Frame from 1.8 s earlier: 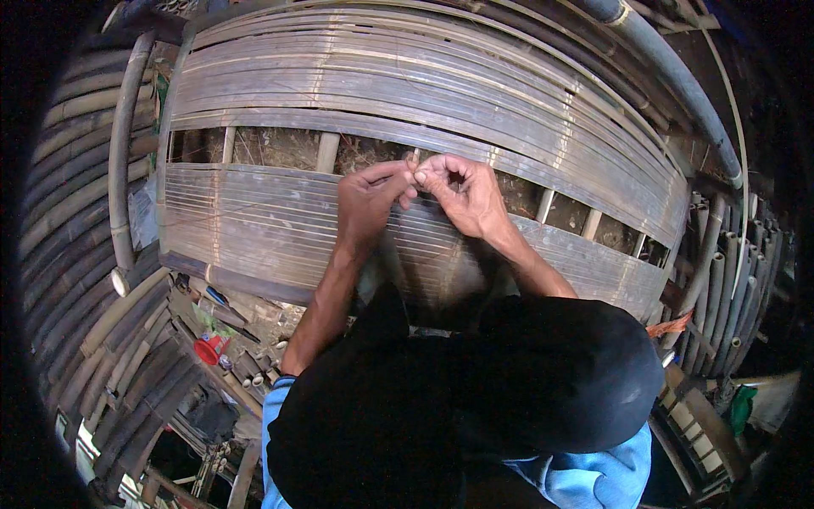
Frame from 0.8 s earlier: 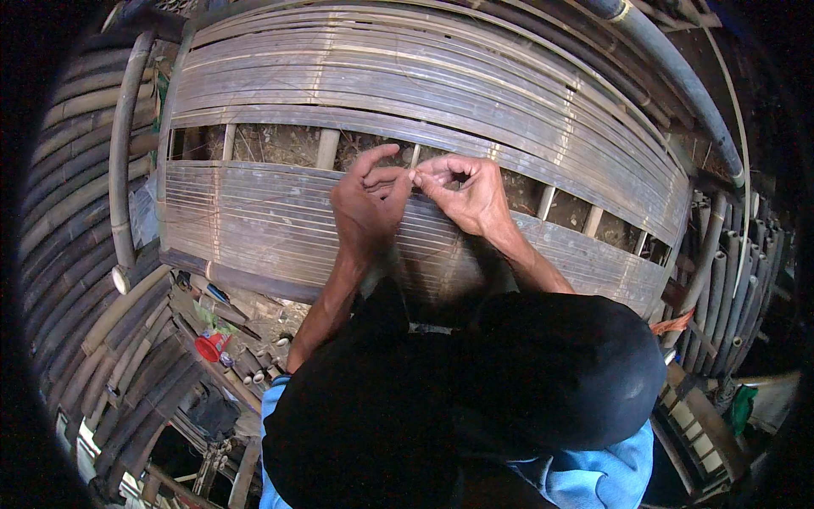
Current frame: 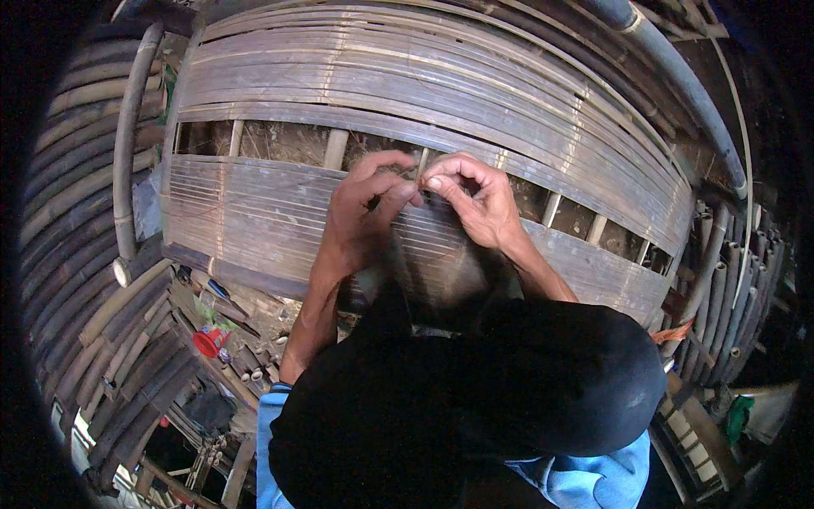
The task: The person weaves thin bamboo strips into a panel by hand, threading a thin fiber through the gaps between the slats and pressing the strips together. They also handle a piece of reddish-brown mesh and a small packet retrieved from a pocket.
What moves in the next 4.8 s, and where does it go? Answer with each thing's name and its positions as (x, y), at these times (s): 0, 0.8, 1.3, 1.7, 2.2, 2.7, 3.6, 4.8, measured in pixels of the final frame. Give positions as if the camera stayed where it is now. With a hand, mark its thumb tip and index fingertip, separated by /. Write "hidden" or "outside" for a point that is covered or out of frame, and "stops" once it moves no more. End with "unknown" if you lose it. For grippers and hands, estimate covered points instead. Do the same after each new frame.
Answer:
thin reddish-orange binding string: (421, 186) (413, 193) (431, 164) (423, 180) (424, 176) (421, 177) (417, 181) (413, 215)
left hand: (408, 186)/(410, 188) (395, 145)/(388, 110) (416, 172)/(415, 170) (420, 178)/(424, 166) (420, 181)/(415, 159) (415, 179)/(404, 157) (412, 189)/(410, 179) (335, 199)/(341, 243)
right hand: (432, 183)/(428, 178) (421, 201)/(428, 188) (451, 167)/(467, 158) (430, 180)/(453, 177) (430, 183)/(429, 173) (431, 177)/(439, 175) (427, 178)/(424, 175) (408, 228)/(404, 199)

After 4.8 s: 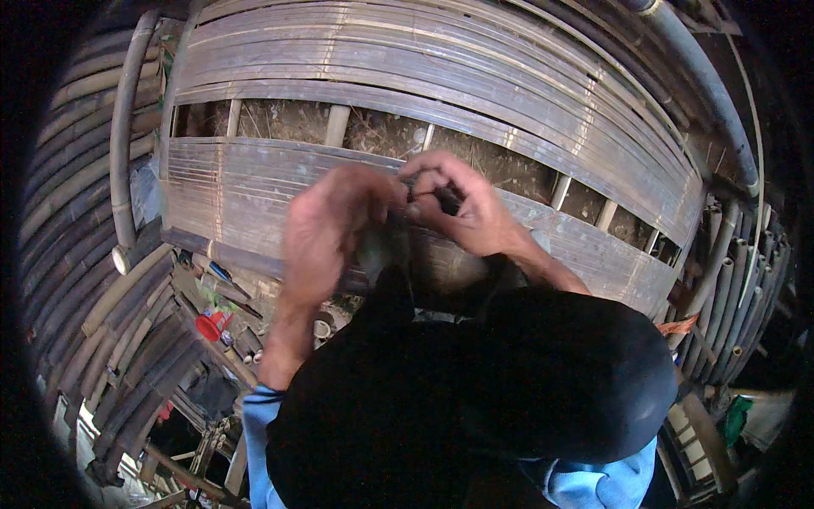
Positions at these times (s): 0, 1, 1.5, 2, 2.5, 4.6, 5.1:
thin reddish-orange binding string: (415, 195) (281, 111) (332, 141) (401, 184) (356, 203) (368, 151) (383, 188)
left hand: (330, 178)/(338, 224) (250, 461)/(243, 459) (405, 182)/(415, 201) (354, 183)/(375, 203) (321, 207)/(328, 225) (217, 230)/(209, 233) (180, 429)/(178, 436)
right hand: (410, 208)/(406, 178) (309, 120)/(304, 114) (332, 394)/(302, 387) (429, 185)/(443, 181) (438, 177)/(450, 173) (541, 116)/(532, 114) (451, 128)/(454, 116)

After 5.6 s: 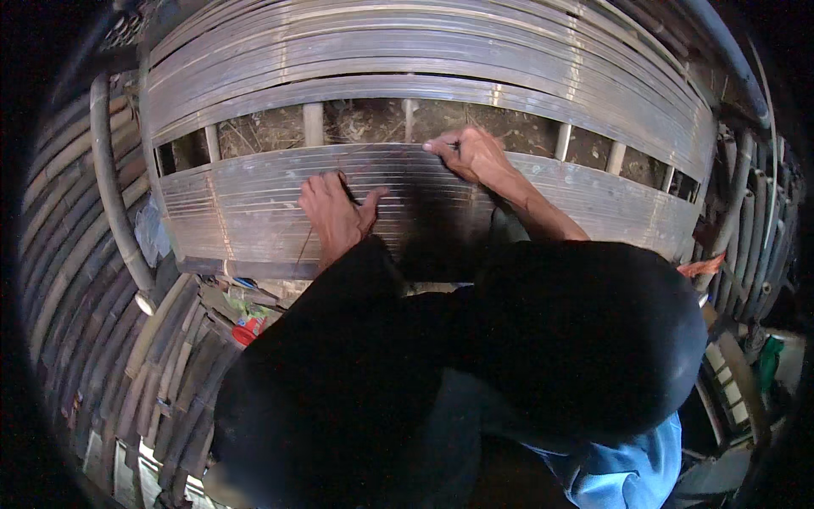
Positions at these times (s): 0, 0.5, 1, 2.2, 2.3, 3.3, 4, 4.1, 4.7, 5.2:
thin reddish-orange binding string: (362, 165) (362, 158) (366, 167) (371, 189) (360, 198) (374, 184) (346, 226) (343, 246) hidden hidden
left hand: (372, 184)/(344, 184) (366, 182)/(338, 179) (351, 190)/(345, 185) (260, 263)/(290, 266) (321, 249)/(318, 241) (283, 234)/(300, 265) (294, 248)/(319, 274) (290, 260)/(317, 277) (196, 221)/(182, 215) (206, 166)/(191, 161)
right hand: (428, 146)/(433, 142) (429, 144)/(424, 120) (429, 145)/(424, 123) (427, 144)/(414, 135) (425, 143)/(413, 134) (424, 149)/(419, 137) (387, 202)/(383, 196) (377, 211)/(373, 204) (392, 66)/(388, 56) (239, 152)/(273, 146)

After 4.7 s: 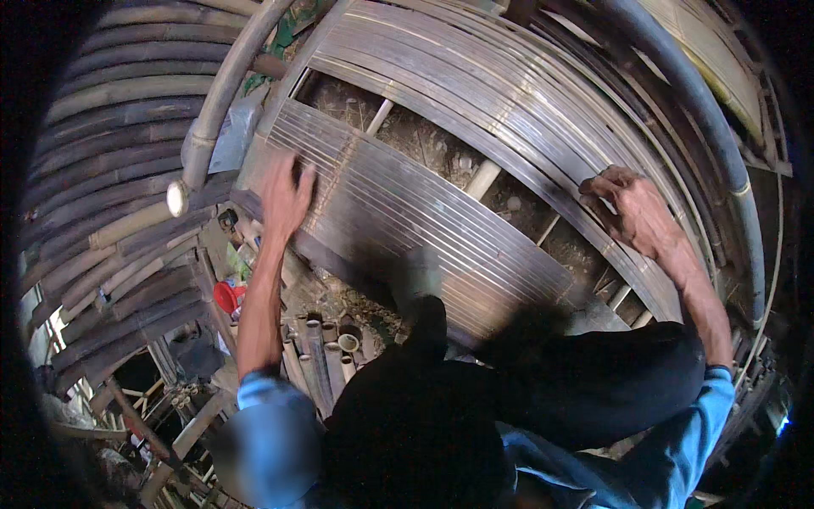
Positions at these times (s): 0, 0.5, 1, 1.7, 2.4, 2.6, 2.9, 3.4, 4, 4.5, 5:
thin reddish-orange binding string: (341, 165) (341, 165) (341, 165) (364, 136) (377, 110) (390, 120) (360, 116) (324, 202) (347, 160) (339, 178) (327, 200)
left hand: (309, 167)/(296, 149) (353, 128)/(342, 110) (298, 190)/(305, 192) (361, 113)/(360, 111) (336, 105)/(345, 104) (369, 107)/(374, 67) (311, 130)/(306, 116) (159, 372)/(164, 364) (339, 184)/(316, 175) (318, 211)/(317, 213) (271, 249)/(261, 245)
right hand: (595, 201)/(595, 191) (405, 147)/(428, 165) (405, 149)/(412, 158) (401, 132)/(403, 121) (478, 117)/(466, 119) (442, 124)/(424, 120) (444, 95)/(439, 103) (439, 91)/(445, 81) (410, 157)/(421, 154) (413, 154)/(428, 169) (408, 151)/(420, 155)

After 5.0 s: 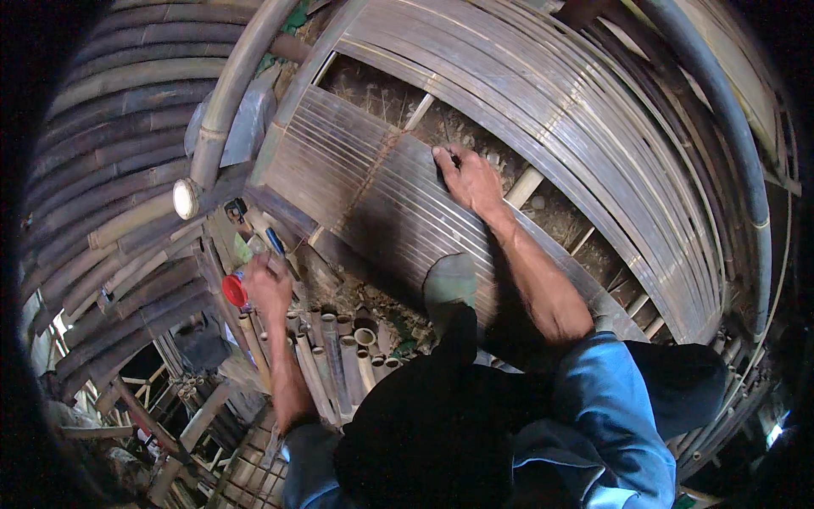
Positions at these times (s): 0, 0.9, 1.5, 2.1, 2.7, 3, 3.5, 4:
thin reddish-orange binding string: (346, 204) (394, 139) (364, 163) (327, 166) (323, 202) (357, 154) hidden hidden
long thin bamboo strip: (598, 223) (598, 223) (598, 223) (598, 223) (587, 205) (556, 233) (579, 245) (612, 277)
left hand: (285, 256)/(273, 252) (396, 130)/(406, 146) (329, 129)/(345, 138) (269, 197)/(279, 209) (234, 265)/(231, 268) (330, 159)/(320, 149) (467, 164)/(464, 148) (497, 192)/(474, 174)
right hand: (437, 153)/(447, 156) (406, 151)/(413, 137) (409, 152)/(414, 135) (723, 408)/(709, 418) (526, 154)/(516, 132) (496, 181)/(502, 165) (475, 184)/(481, 186) (550, 241)/(559, 238)

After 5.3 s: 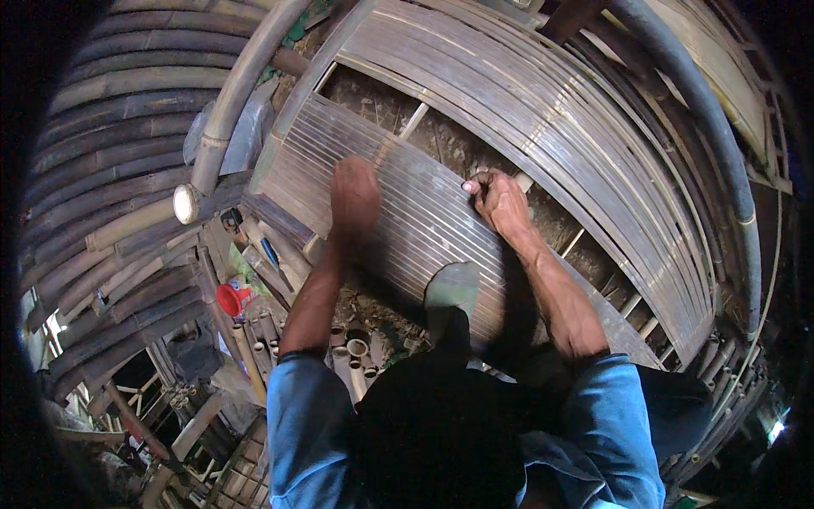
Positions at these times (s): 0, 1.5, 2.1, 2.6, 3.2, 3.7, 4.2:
thin reddish-orange binding string: (380, 157) (415, 140) (377, 149) (324, 226) (372, 164) (383, 155) (364, 186)
left hand: (370, 166)/(364, 168) (396, 107)/(405, 68) (206, 289)/(199, 307) (217, 351)/(202, 353) (365, 118)/(354, 110) (377, 164)/(370, 159) (350, 211)/(339, 209)
right hand: (469, 183)/(479, 184) (454, 143)/(442, 140) (515, 95)/(513, 97) (451, 156)/(457, 151) (452, 170)/(455, 180) stops

